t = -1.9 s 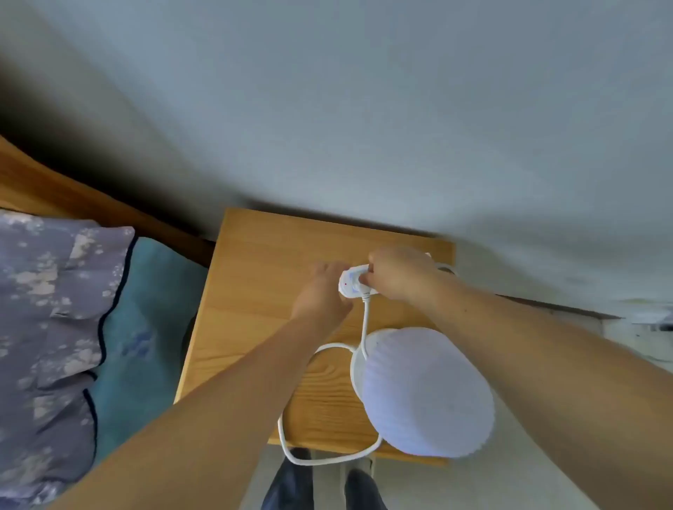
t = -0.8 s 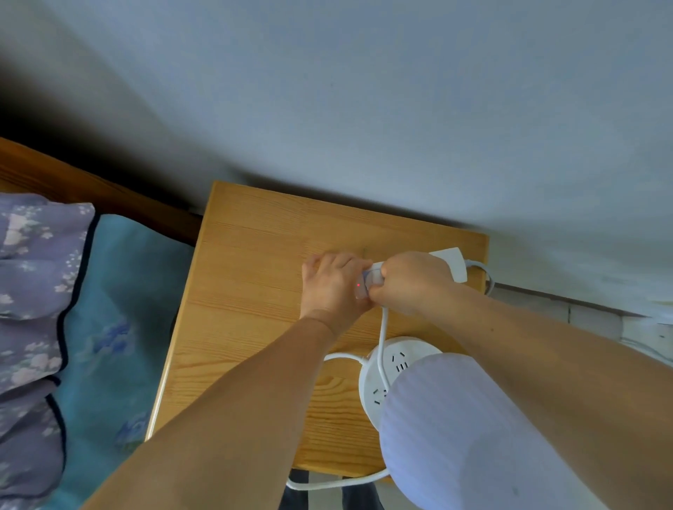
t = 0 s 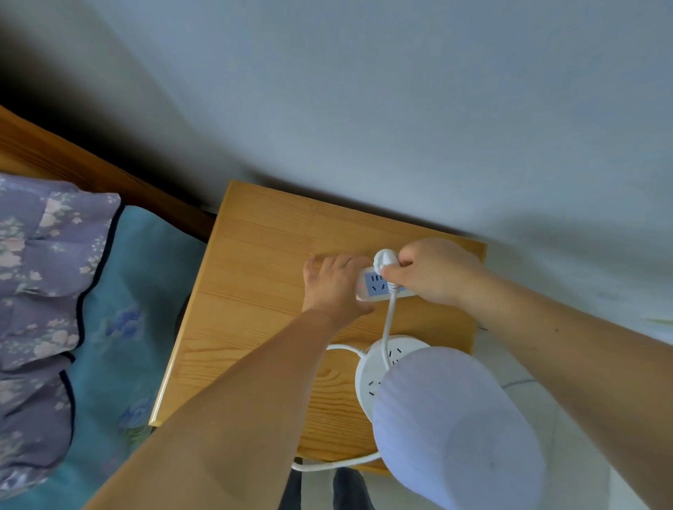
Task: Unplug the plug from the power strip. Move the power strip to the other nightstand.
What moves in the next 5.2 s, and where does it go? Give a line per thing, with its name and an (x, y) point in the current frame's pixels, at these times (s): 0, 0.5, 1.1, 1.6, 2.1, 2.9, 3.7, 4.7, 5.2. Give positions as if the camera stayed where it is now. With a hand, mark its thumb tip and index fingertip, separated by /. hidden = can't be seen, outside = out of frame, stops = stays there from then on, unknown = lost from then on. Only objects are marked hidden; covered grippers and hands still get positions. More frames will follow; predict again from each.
white table lamp with pleated shade and socket base: (444, 421) (444, 421) (444, 421) (450, 431) outside hidden hidden hidden hidden
white plug with cord: (386, 263) (360, 278) (411, 357) (397, 353) outside hidden hidden hidden hidden
left hand: (378, 300)/(365, 256) (366, 334)/(384, 320) (419, 398)/(439, 426) (419, 399)/(416, 381) outside/(667, 478) unknown
right hand: (380, 263)/(404, 283) (351, 281)/(362, 309) (508, 408)/(499, 355) (530, 448)/(511, 413) outside unknown

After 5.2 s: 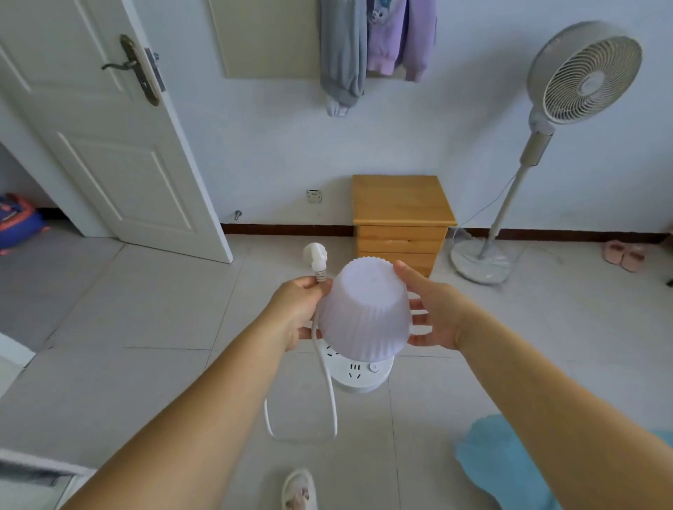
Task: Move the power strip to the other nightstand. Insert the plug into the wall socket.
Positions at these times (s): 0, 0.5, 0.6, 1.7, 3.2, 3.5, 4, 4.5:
white table lamp with pleated shade and socket base: (363, 319) (352, 188) (355, 175) (374, 169) stops
white plug with cord: (316, 258) (328, 150) (332, 142) (351, 153) (342, 142) (333, 139) (308, 157) (313, 192)
left hand: (335, 278)/(342, 282) (337, 161)/(341, 166) (340, 152)/(344, 157) (359, 158)/(361, 162) (350, 148)/(351, 151) (338, 145)/(340, 149) (309, 166)/(310, 166) (312, 199)/(314, 195)
right hand: (391, 263)/(388, 289) (370, 156)/(369, 173) (372, 147)/(370, 163) (382, 151)/(381, 161) (361, 130)/(362, 134) (333, 135)/(336, 142) (307, 155)/(310, 164) (313, 192)/(314, 199)

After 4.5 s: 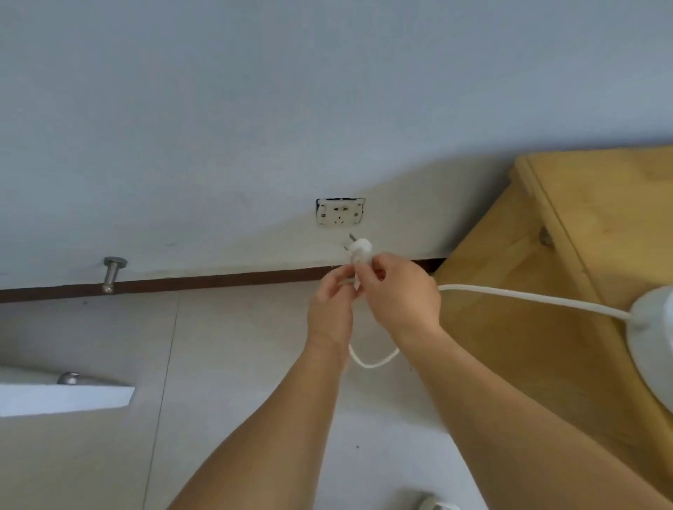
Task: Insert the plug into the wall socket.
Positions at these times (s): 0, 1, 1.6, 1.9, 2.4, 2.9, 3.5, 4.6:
white plug with cord: (360, 251) (340, 237) (342, 234) (340, 235) (342, 233) (340, 229) (339, 224) (336, 228)
left hand: (360, 283)/(368, 268) (341, 254)/(343, 245) (339, 248)/(341, 239) (336, 248)/(339, 238) (339, 246)/(340, 236) (336, 244)/(337, 234) (338, 239)/(338, 232) (322, 242)/(322, 231)
right hand: (360, 255)/(366, 283) (339, 236)/(344, 258) (341, 235)/(344, 255) (340, 235)/(341, 257) (342, 234)/(343, 254) (338, 229)/(344, 245) (339, 221)/(345, 236) (328, 233)/(349, 232)

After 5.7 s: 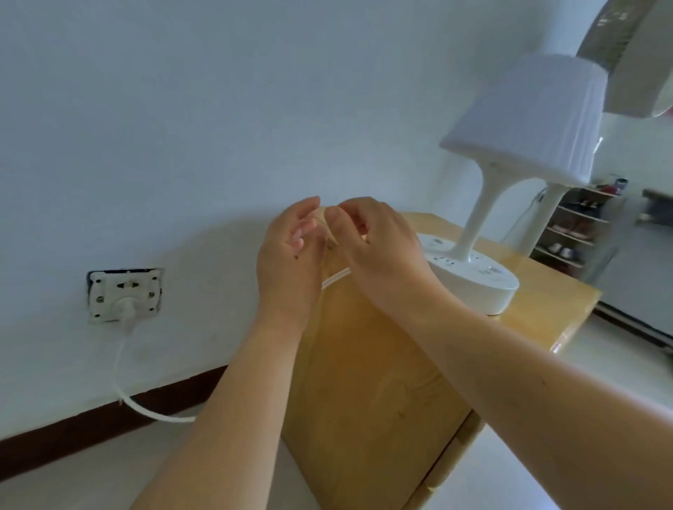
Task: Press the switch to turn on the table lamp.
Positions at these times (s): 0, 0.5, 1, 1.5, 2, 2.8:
white table lamp with pleated shade and socket base: (510, 174) (510, 174) (483, 175) (477, 172) (474, 175) (470, 175)
left hand: (323, 222)/(321, 198) (476, 258)/(442, 218) (521, 284)/(435, 215) (489, 279)/(426, 201) (484, 278)/(424, 202) (483, 280)/(425, 205)
right hand: (331, 204)/(329, 207) (536, 224)/(500, 235) (478, 235)/(458, 243) (470, 225)/(436, 227) (463, 224)/(432, 242) (455, 228)/(435, 248)

